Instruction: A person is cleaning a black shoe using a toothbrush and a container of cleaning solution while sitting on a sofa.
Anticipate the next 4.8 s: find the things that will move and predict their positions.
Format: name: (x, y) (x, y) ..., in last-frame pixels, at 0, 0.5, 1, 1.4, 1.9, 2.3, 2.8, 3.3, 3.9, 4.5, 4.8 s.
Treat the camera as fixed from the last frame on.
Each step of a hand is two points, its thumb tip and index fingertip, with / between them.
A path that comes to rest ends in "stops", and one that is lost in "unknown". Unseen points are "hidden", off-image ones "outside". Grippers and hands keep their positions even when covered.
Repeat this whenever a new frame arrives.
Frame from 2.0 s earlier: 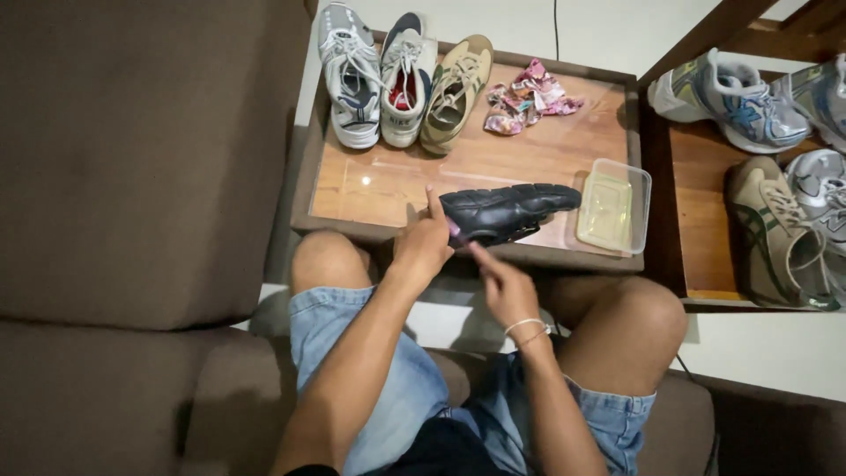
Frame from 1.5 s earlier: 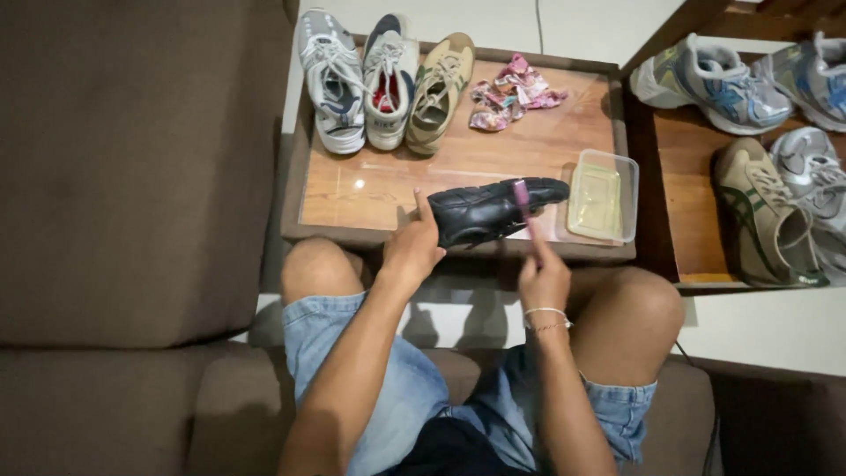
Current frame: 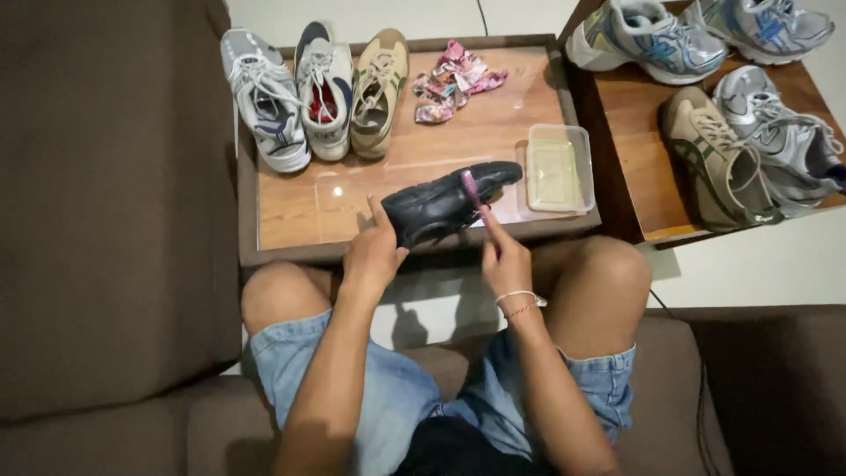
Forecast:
pink toothbrush: (481, 206) (449, 237) (532, 202) (462, 214) (464, 213) (477, 211) (557, 208) (448, 225) (449, 223) (456, 213) (463, 208)
left hand: (404, 253)/(366, 198) (398, 253)/(368, 199) (387, 220)/(367, 219) (385, 218)/(368, 231) (390, 227)/(370, 228) (391, 232)/(372, 228) (397, 235)/(370, 226) (395, 238)/(369, 227) (396, 235)/(370, 226) (398, 239)/(374, 231) (398, 237)/(375, 230)
right hand: (491, 244)/(482, 210) (465, 262)/(444, 237) (528, 230)/(533, 204) (472, 253)/(465, 219) (474, 247)/(464, 213) (484, 241)/(475, 213) (553, 238)/(560, 208) (469, 255)/(450, 227) (465, 250)/(449, 223) (472, 244)/(459, 214) (478, 242)/(466, 214)

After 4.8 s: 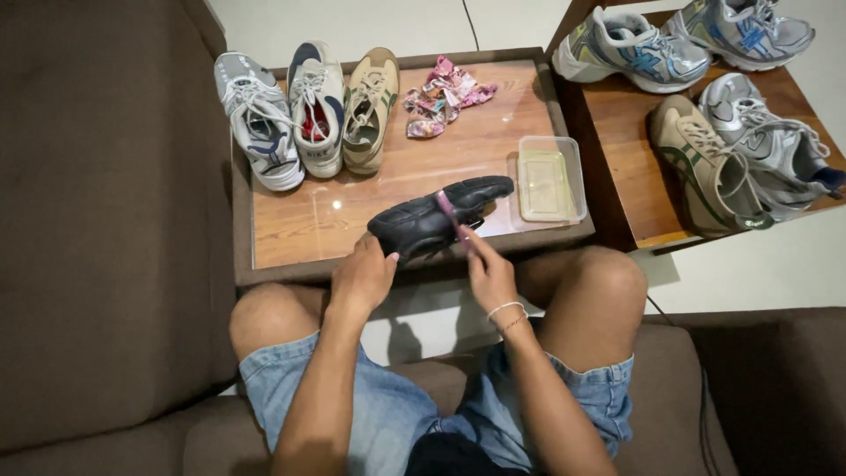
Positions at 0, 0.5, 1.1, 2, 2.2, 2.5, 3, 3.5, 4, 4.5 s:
pink toothbrush: (457, 223) (550, 220) (541, 214) (426, 257) (469, 221) (461, 225) (469, 221) (448, 237) (542, 217) (482, 217)
left hand: (394, 253)/(371, 246) (393, 256)/(369, 245) (393, 256)/(369, 245) (390, 257)/(367, 242) (391, 259)/(369, 244) (389, 261)/(367, 245) (377, 264)/(367, 244) (391, 266)/(374, 253) stops
right hand: (473, 256)/(461, 229) (551, 248)/(553, 222) (543, 246)/(546, 215) (445, 283)/(428, 260) (482, 253)/(474, 225) (472, 255)/(464, 232) (481, 255)/(474, 228) (463, 267)/(450, 239) (539, 248)/(545, 220) (488, 252)/(488, 217)

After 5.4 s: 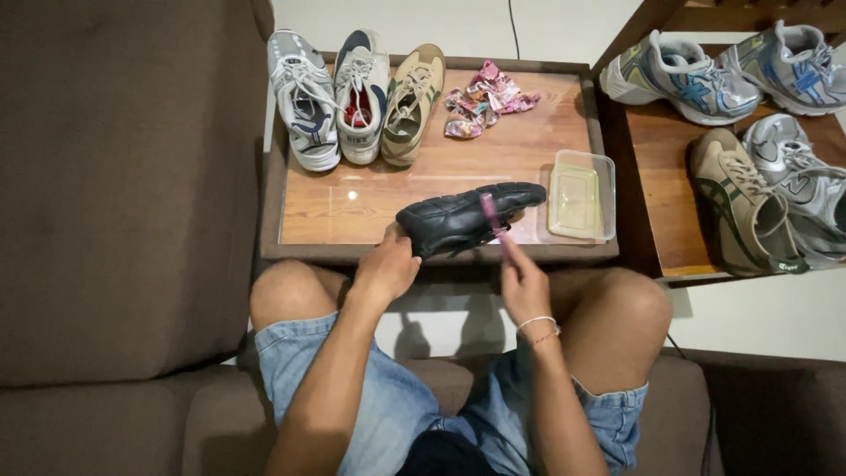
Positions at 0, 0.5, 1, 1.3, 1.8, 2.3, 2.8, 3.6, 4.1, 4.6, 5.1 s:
pink toothbrush: (498, 229) (575, 225) (573, 231) (498, 224) (466, 238) (498, 224) (472, 237) (514, 230) (587, 236) (473, 248) (499, 225)
left hand: (420, 259)/(403, 242) (420, 262)/(403, 244) (424, 261)/(406, 243) (422, 261)/(404, 242) (395, 250)/(382, 210) (394, 241)/(385, 233) (397, 242)/(388, 234) (406, 246)/(394, 238) (414, 251)/(395, 232) stops
right hand: (506, 266)/(501, 236) (567, 258)/(578, 228) (563, 260)/(572, 236) (509, 261)/(504, 235) (486, 272)/(474, 245) (509, 260)/(505, 231) (485, 271)/(475, 239) (527, 266)/(520, 236) (583, 266)/(591, 243) (487, 272)/(474, 251) (508, 263)/(501, 236)

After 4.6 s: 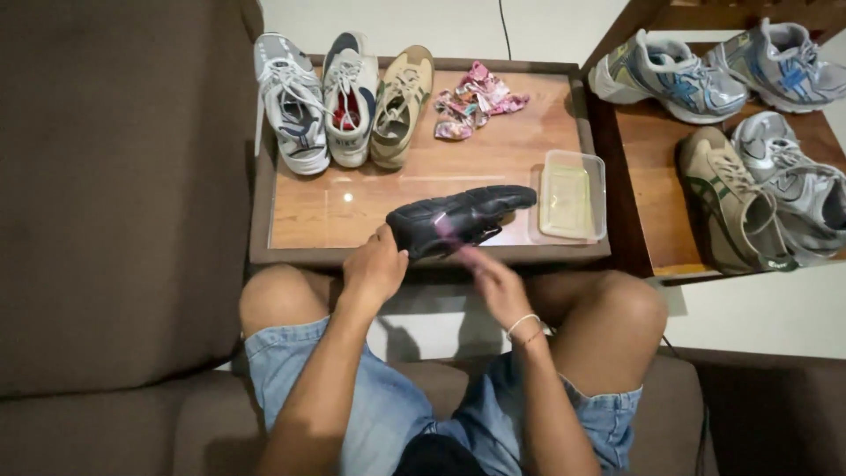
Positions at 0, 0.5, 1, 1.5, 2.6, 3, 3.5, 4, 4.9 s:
pink toothbrush: (461, 247) (487, 224) (475, 232) (447, 252) (504, 227) (478, 229) (472, 232) (471, 232) (502, 228)
left hand: (403, 251)/(380, 233) (402, 251)/(380, 233) (402, 251)/(381, 232) (404, 253)/(384, 231) (397, 240)/(379, 227) (374, 259)/(380, 246) (377, 248)/(377, 256) (374, 248)/(375, 251) (398, 247)/(391, 245)
right hand: (476, 271)/(463, 250) (497, 262)/(490, 235) (488, 268)/(480, 241) (467, 278)/(450, 253) (511, 259)/(507, 235) (489, 264)/(484, 236) (485, 265)/(478, 236) (485, 267)/(477, 240) (506, 259)/(505, 238)

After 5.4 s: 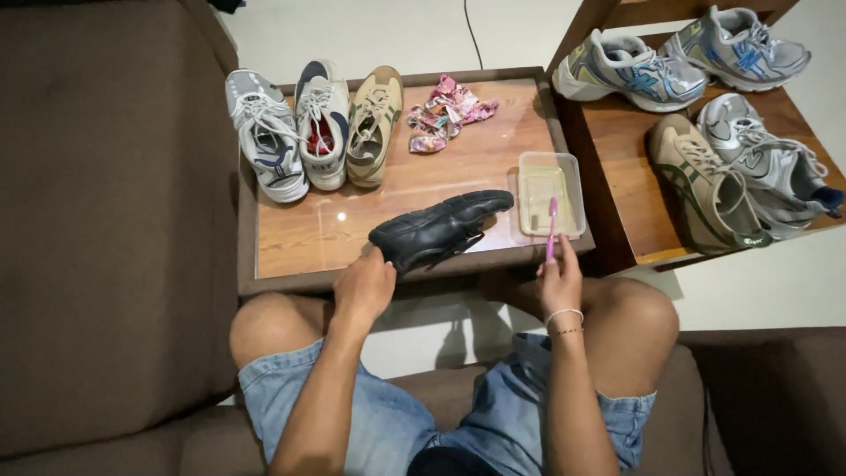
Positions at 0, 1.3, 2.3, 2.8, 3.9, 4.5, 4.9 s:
pink toothbrush: (551, 231) (467, 237) (544, 230) (441, 261) (488, 231) (461, 243) (472, 233)
left hand: (388, 263)/(377, 259) (389, 266)/(378, 262) (388, 269)/(376, 265) (390, 270)/(377, 263) (397, 271)/(381, 269) (372, 263)/(368, 243) (388, 247)/(373, 255)
right hand: (551, 259)/(557, 235) (485, 271)/(471, 242) (542, 259)/(547, 236) (464, 289)/(444, 265) (503, 264)/(496, 240) (481, 274)/(466, 250) (494, 268)/(479, 241)

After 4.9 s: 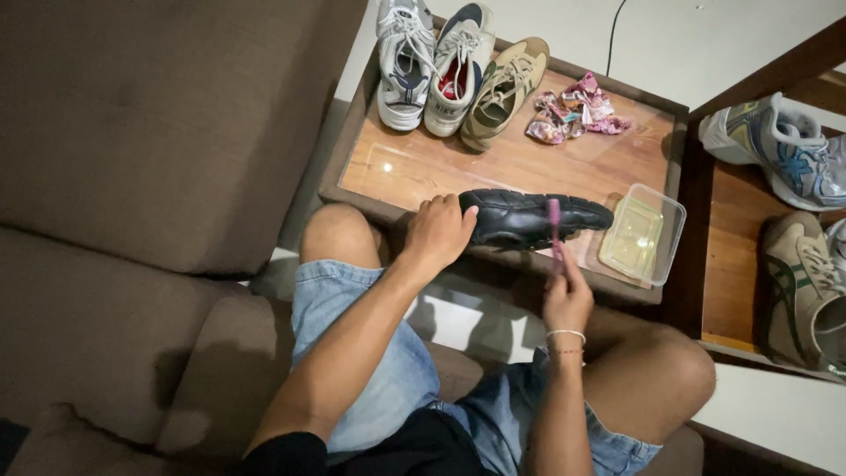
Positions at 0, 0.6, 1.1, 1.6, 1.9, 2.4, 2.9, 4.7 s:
pink toothbrush: (555, 235) (524, 244) (628, 269) (536, 239) (516, 240) (531, 236) (560, 233) (608, 224)
black leather shoe: (530, 219) (531, 219) (531, 222) (529, 220) (527, 220) (528, 219) (528, 220) (528, 200)
left hand: (474, 212)/(452, 212) (472, 211)/(450, 200) (468, 220)/(453, 208) (456, 222)/(451, 209) stops
right hand: (559, 277)/(559, 245) (537, 278)/(531, 251) (613, 295)/(628, 277) (537, 275)/(539, 247) (521, 281)/(521, 249) (535, 276)/(536, 243) (558, 273)/(563, 243) (589, 264)/(600, 238)

